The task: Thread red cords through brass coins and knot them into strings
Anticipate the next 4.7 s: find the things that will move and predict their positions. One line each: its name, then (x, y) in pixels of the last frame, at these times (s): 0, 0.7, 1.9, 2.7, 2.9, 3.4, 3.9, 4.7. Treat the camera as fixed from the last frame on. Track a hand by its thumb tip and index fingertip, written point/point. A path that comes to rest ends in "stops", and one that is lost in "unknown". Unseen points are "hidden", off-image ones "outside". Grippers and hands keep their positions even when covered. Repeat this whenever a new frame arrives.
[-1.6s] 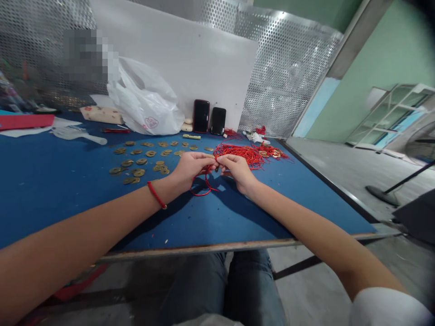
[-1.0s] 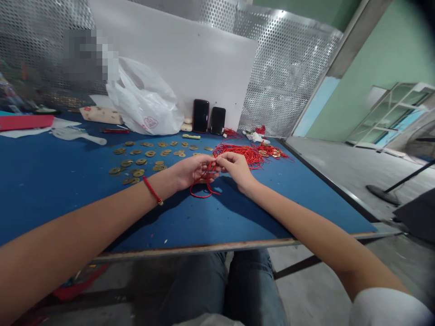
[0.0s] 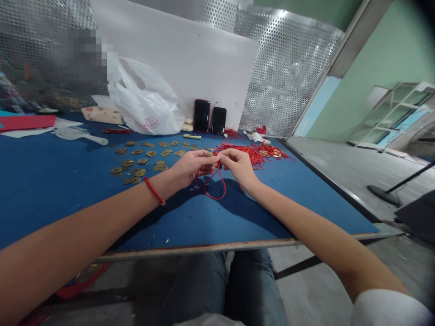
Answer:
red cord strung with brass coins: (217, 168) (212, 167) (218, 166) (218, 167) (218, 167) (217, 164) (209, 161) (216, 162)
left hand: (222, 158)/(216, 160) (215, 150)/(213, 154) (219, 159)/(218, 158) stops
right hand: (218, 156)/(217, 158) (215, 159)/(215, 162) (217, 157)/(217, 162) (218, 156)/(217, 161) (217, 156)/(214, 159) (220, 156)/(218, 155) (208, 167)/(209, 170) (217, 156)/(216, 160)

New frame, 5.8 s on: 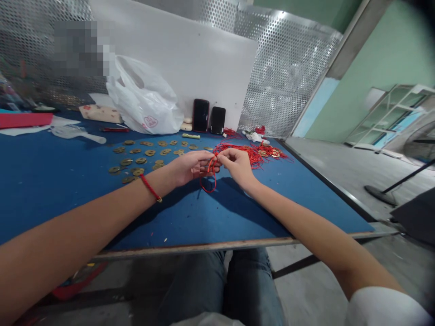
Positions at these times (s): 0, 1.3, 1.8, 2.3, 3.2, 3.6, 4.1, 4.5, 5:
left hand: (214, 157)/(218, 160) (215, 153)/(211, 154) (217, 156)/(217, 154) (220, 159)/(217, 155) (218, 156)/(216, 158) (221, 158)/(216, 160) unknown
right hand: (218, 157)/(217, 160) (212, 159)/(213, 161) (218, 153)/(218, 154) (214, 158)/(215, 161) (216, 156)/(217, 160) (216, 156)/(216, 159) (219, 154)/(221, 156) (209, 164)/(211, 164) (217, 154)/(215, 160)

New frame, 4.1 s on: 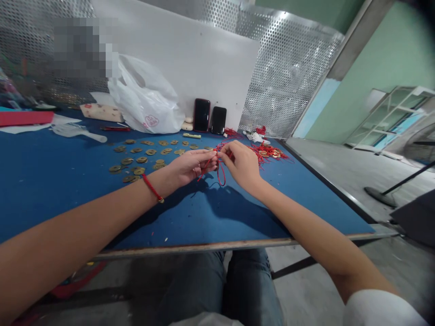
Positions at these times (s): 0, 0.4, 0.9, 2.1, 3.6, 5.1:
red cord strung with brass coins: (220, 167) (213, 165) (216, 163) (216, 165) (211, 161) (215, 167)
right hand: (220, 154)/(221, 156) (209, 163)/(211, 164) (218, 154)/(216, 160) (218, 156)/(218, 159) (207, 166)/(208, 166) (215, 157)/(218, 161)

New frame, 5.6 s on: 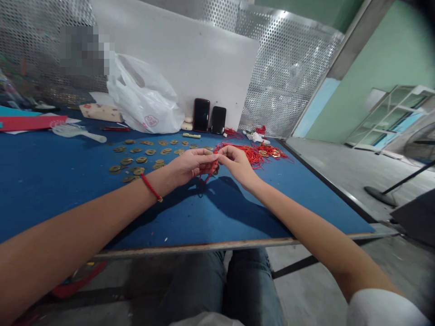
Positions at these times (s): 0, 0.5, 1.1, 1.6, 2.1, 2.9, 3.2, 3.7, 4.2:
red cord strung with brass coins: (214, 168) (215, 167) (214, 173) (214, 172) (218, 171) (226, 164) (227, 165) stops
left hand: (220, 157)/(215, 160) (218, 157)/(217, 155) (217, 166)/(219, 166) (215, 161)/(218, 163) (211, 150)/(213, 150) (206, 144)/(213, 143) (215, 147)/(221, 150) (219, 152)/(224, 157) (218, 147)/(220, 157)
right hand: (216, 155)/(218, 159) (222, 146)/(213, 157) (216, 166)/(214, 166) (218, 161)/(221, 162) (220, 154)/(222, 158) (218, 153)/(221, 158) (218, 156)/(223, 158) (219, 153)/(227, 155) (218, 157)/(227, 157)

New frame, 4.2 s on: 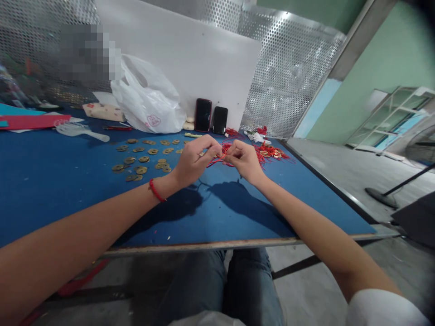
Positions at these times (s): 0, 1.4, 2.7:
red cord strung with brass coins: (232, 163) (238, 174) (268, 148)
left hand: (221, 147)/(222, 157) (229, 168)/(226, 162) (234, 190)/(234, 186)
right hand: (220, 156)/(229, 157) (221, 165)/(227, 161) (266, 139)/(269, 141)

